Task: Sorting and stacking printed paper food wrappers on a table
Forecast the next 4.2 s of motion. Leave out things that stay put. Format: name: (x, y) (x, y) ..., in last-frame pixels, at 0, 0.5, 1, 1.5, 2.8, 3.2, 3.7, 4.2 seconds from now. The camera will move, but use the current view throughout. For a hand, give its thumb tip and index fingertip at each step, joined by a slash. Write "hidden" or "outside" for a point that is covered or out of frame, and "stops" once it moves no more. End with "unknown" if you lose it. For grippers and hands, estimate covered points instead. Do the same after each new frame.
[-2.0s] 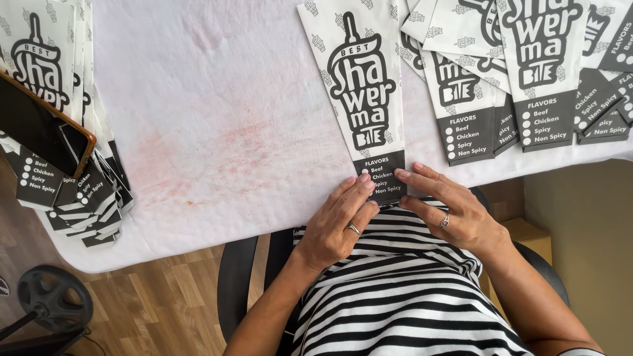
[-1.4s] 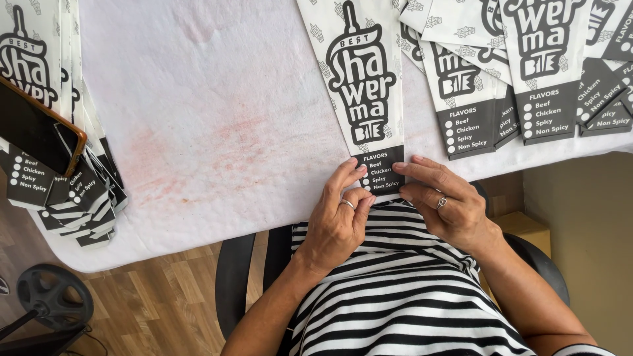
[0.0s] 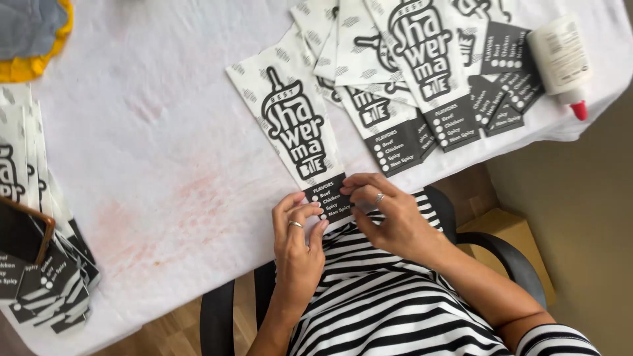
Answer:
shawarma paper wrapper: (295, 127) (299, 126) (309, 114) (329, 102) (319, 95) stops
white glue bottle with red cap: (560, 61) (560, 61) (576, 51) (596, 40) stops
round gray and yellow cloth pad: (28, 32) (28, 32) (28, 32) (28, 32) outside outside (6, 10) (12, 9)
left hand: (323, 218)/(319, 210) (328, 217)/(327, 209) (339, 184)/(331, 175) (370, 152)/(342, 155) (57, 48)/(32, 39) (41, 64)/(35, 37) (37, 55)/(39, 57) (195, 96)/(197, 106)
right hand: (352, 207)/(352, 204) (390, 205)/(366, 203) (550, 75)/(612, 43) (468, 54)/(502, 2) (87, 56)/(55, 1) (84, 10)/(68, 7) (126, 44)/(118, 43) (470, 24)/(512, 13)

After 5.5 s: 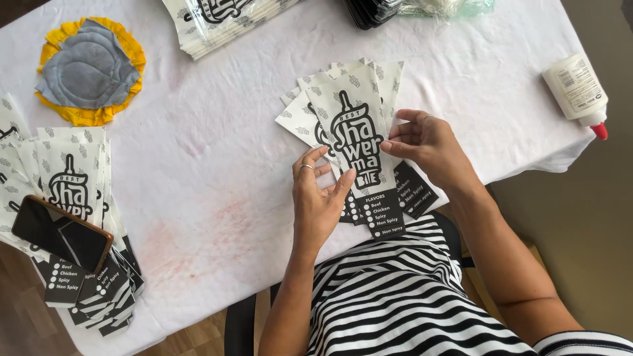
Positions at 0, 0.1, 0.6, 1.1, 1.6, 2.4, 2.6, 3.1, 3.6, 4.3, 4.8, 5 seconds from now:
stack of shawarma paper wrappers: (356, 146) (358, 147) (328, 145) (330, 136) (328, 152) (389, 159) (393, 158) (391, 144) (389, 160) (393, 166) stops
left hand: (355, 170)/(326, 150) (352, 171)/(325, 150) (344, 153)/(327, 131) (330, 164)/(305, 151) (353, 166)/(328, 125) (339, 174)/(303, 131) (340, 166)/(303, 123) (340, 165)/(310, 128) (347, 173)/(318, 131) (349, 166)/(321, 125) (354, 163)/(325, 121) (356, 161)/(325, 120)
right hand: (381, 149)/(397, 117) (377, 157)/(389, 144) (371, 164)/(363, 120) (403, 147)/(404, 147) (382, 181)/(401, 123) (474, 155)/(484, 117) (493, 151)/(518, 135) (499, 142)/(528, 126) (492, 176)/(503, 159) (515, 162)/(505, 151) (500, 156)/(497, 159) (485, 158)/(485, 158)

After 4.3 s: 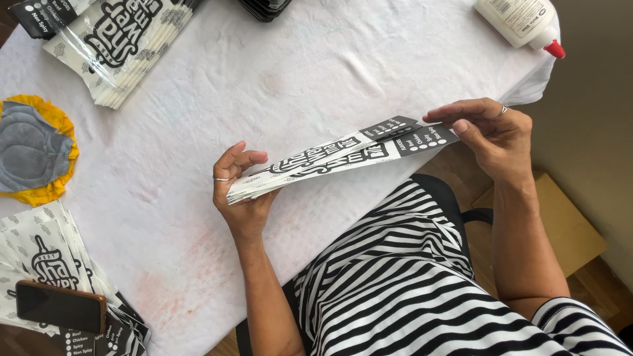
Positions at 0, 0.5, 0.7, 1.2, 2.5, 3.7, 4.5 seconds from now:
stack of shawarma paper wrappers: (341, 156) (345, 154) (346, 155) (346, 154) (345, 152) (345, 139) (347, 147)
left hand: (285, 177)/(241, 145) (289, 172)/(245, 140) (293, 169)/(247, 138) (291, 171)/(245, 137) (294, 169)/(254, 136) (293, 167)/(260, 141) (304, 174)/(276, 154)
right hand: (454, 123)/(443, 113) (443, 117)/(441, 122) (429, 123)/(429, 123) (451, 131)/(453, 123) (436, 136)/(442, 126) (455, 122)/(454, 88) (433, 108)/(434, 101)

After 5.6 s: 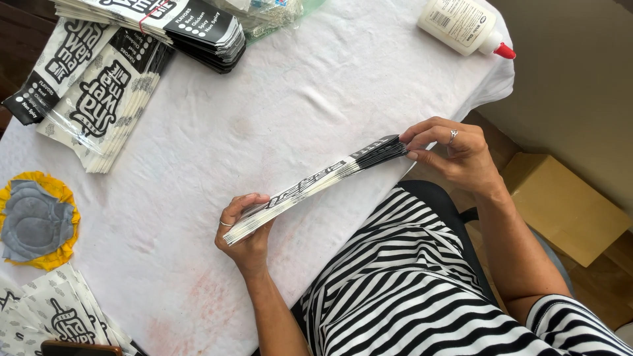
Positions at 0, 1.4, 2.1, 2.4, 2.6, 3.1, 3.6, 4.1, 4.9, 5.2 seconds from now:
stack of shawarma paper wrappers: (316, 186) (314, 182) (312, 202) (312, 203) (311, 206) (290, 228) (314, 242) (391, 298) (374, 282) (361, 271)
left hand: (278, 207)/(256, 198) (278, 202)/(260, 198) (273, 218)/(249, 207) (277, 220)/(250, 208) (277, 223)/(249, 211) (394, 233)/(369, 197) (399, 262)/(392, 268) (392, 274)/(383, 273) (381, 256)/(372, 261) (351, 232)/(346, 238)
right hand: (407, 152)/(407, 150) (396, 164)/(402, 106) (402, 182)/(403, 160) (400, 180)/(403, 164) (400, 175)/(405, 161) (387, 224)/(396, 187) (406, 275)/(396, 264) (404, 281)/(399, 270) (404, 253)/(406, 251) (421, 205)/(395, 210)

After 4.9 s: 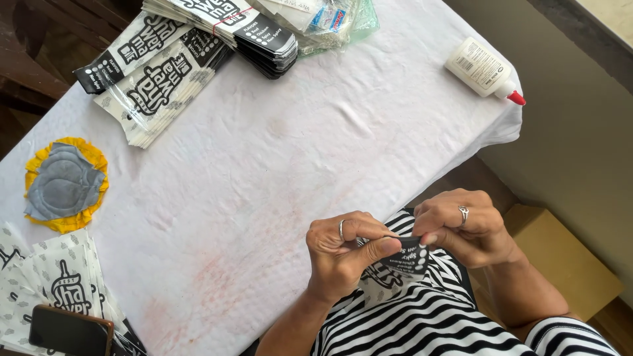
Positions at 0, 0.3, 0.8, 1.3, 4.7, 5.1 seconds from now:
stack of shawarma paper wrappers: (391, 262) (378, 254) (419, 219) (340, 188) hidden hidden
black phone in orange case: (71, 331) (71, 331) (71, 331) (71, 331) (43, 332) (26, 283)
left hand: (399, 239)/(390, 244) (374, 218)/(368, 223) (379, 241)/(362, 208) (304, 207)/(276, 188) (92, 313)/(46, 350) (72, 266)/(31, 294)
right hand: (422, 236)/(421, 240) (439, 200)/(416, 201) (469, 194)/(480, 154) (397, 171)/(399, 139) unknown

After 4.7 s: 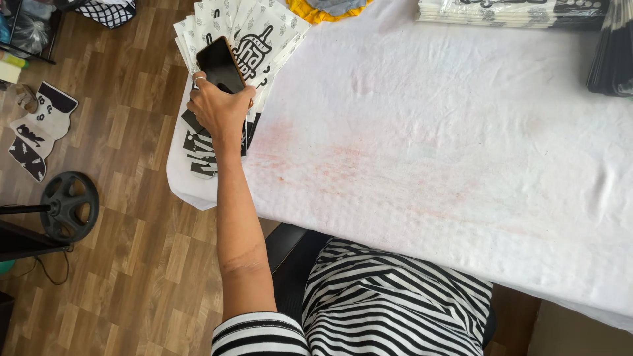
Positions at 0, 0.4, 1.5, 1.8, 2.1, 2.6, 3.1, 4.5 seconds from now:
black phone in orange case: (221, 67) (262, 26) (338, 21) stops
shawarma paper wrapper: (247, 59) (247, 59) (346, 115) (429, 140) (503, 163) (548, 174) (537, 184) (550, 183)
shawarma paper wrapper: hidden hidden (325, 87) (404, 112) (413, 137) (483, 152) stops
shawarma paper wrapper: hidden hidden (288, 117) (364, 134) (368, 139) (408, 153) stops
shawarma paper wrapper: hidden hidden (281, 75) (314, 112) (328, 101) stops
left hand: (249, 92)/(205, 79) (289, 49)/(250, 36) (333, 121)/(299, 95) (400, 143)/(381, 120) (406, 160)/(393, 126) (485, 210)/(482, 177) (509, 284)/(512, 266) (520, 271)/(522, 263)

